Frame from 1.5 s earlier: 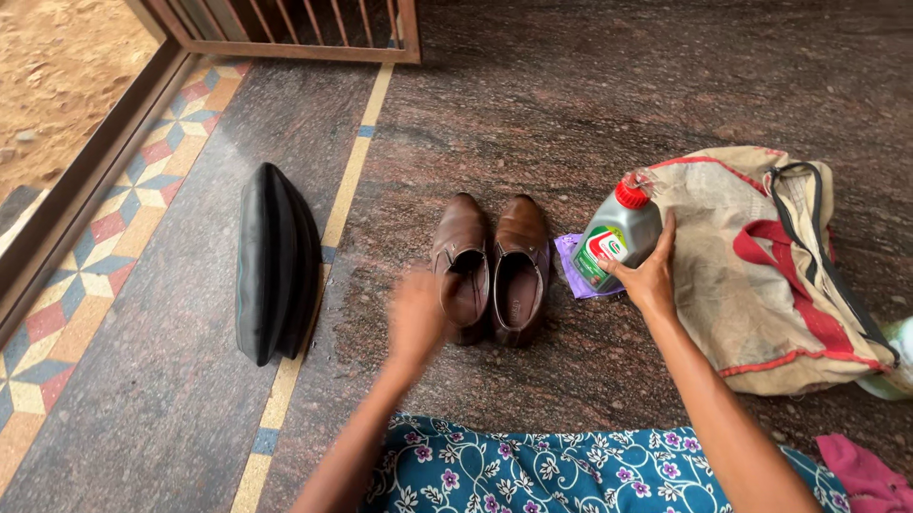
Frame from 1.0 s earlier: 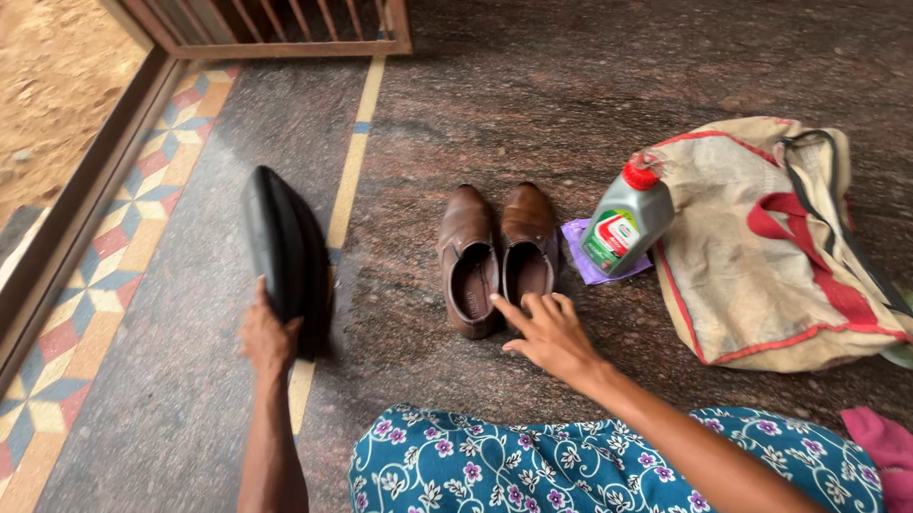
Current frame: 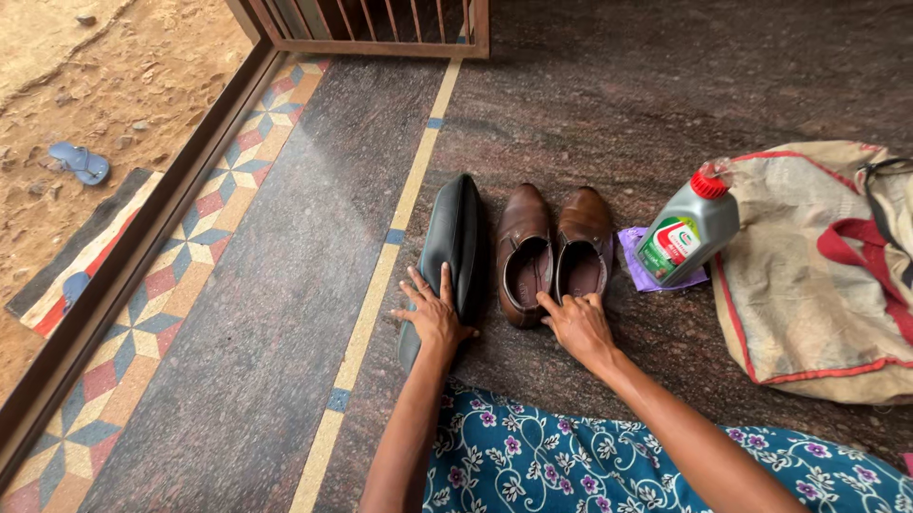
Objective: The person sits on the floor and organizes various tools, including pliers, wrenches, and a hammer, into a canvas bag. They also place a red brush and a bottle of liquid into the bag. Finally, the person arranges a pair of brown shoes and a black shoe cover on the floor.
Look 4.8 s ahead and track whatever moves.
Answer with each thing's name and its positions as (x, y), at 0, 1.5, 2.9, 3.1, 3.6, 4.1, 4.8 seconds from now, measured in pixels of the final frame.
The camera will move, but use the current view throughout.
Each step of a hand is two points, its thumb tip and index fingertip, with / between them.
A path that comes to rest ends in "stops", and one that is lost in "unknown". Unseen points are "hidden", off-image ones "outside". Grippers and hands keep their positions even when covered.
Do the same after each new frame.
folded black rubber cover: (449, 264) (470, 243) (470, 253) (461, 247) (451, 250) (447, 263) (447, 263)
left hand: (475, 336)/(442, 264) (491, 288)/(461, 237) (497, 300)/(452, 252) (502, 287)/(448, 243) (494, 279)/(452, 248) (535, 292)/(529, 249) (624, 317)/(640, 289)
right hand: (544, 319)/(541, 292) (544, 309)/(538, 294) (442, 248)/(440, 220) (447, 232)/(444, 202) (529, 295)/(533, 263) (679, 271)/(717, 252) (671, 251)/(742, 218)

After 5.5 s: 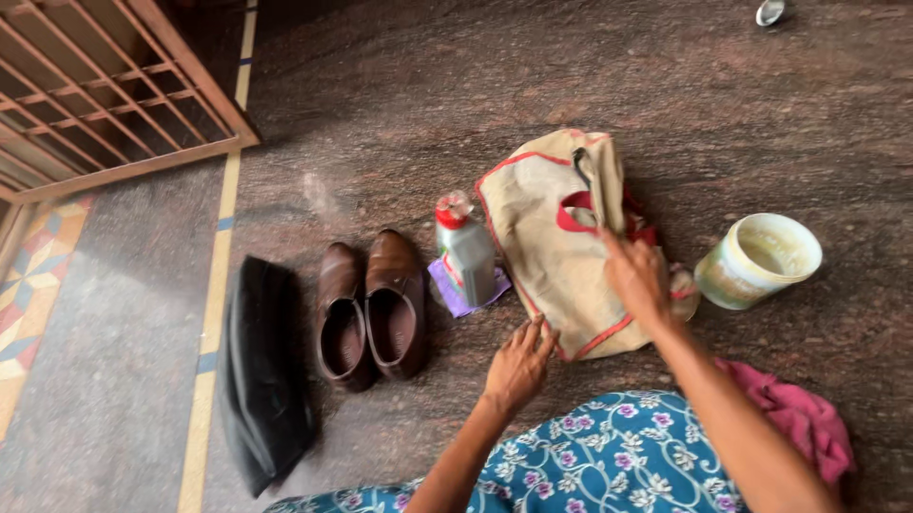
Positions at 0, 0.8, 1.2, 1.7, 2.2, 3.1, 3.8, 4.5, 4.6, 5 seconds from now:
folded black rubber cover: (265, 373) (265, 373) (265, 373) (265, 373) (265, 373) (265, 373) (246, 336) (163, 325) (181, 326) (216, 350)
white plastic tub: (758, 261) (767, 250) (743, 279) (791, 257) (805, 283) hidden hidden hidden hidden hidden
pink cloth: (796, 416) (796, 416) (796, 416) (796, 416) (773, 413) (541, 373) (402, 412) (339, 348) (343, 363) (371, 400)
left hand: (542, 360)/(555, 329) (537, 381)/(540, 335) (452, 409)/(455, 368) (599, 356)/(614, 322) (721, 409)/(733, 373) (337, 407)/(320, 388) (261, 393)/(206, 381) (187, 396)/(134, 375) (197, 396)/(151, 371) (247, 401)/(176, 395)
right hand: (613, 260)/(604, 228) (766, 277)/(771, 264) (765, 320)/(773, 301) (801, 286)/(804, 264) (789, 333)/(810, 288) (508, 400)/(475, 367) (344, 470)/(315, 438) (287, 358)/(278, 338) (295, 382)/(270, 366) (342, 441)/(311, 422)

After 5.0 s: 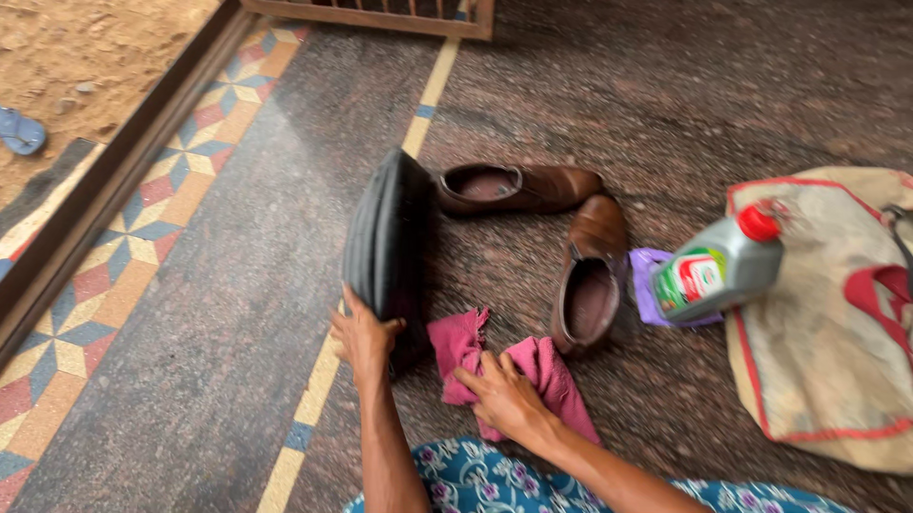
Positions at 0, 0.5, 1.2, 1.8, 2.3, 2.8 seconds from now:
folded black rubber cover: (388, 249) (390, 269) stops
brown leather shoe: (516, 190) (516, 190) (507, 228) (483, 190) (503, 200) (518, 255)
brown leather shoe: (592, 274) (592, 274) (585, 261) (561, 214) (587, 234) (591, 292)
pink cloth: (516, 378) (633, 407) (597, 390) (648, 190) (591, 324) (654, 419)
left hand: (403, 318)/(342, 278) (494, 236)/(500, 218) (534, 284)/(533, 283) (514, 247)/(511, 240) (541, 260)/(534, 258) (544, 301)/(540, 305)
right hand: (480, 408)/(456, 371) (616, 443)/(597, 380) (555, 421)/(539, 373) (606, 195)/(610, 169) (516, 322)/(514, 303) (650, 444)/(610, 413)

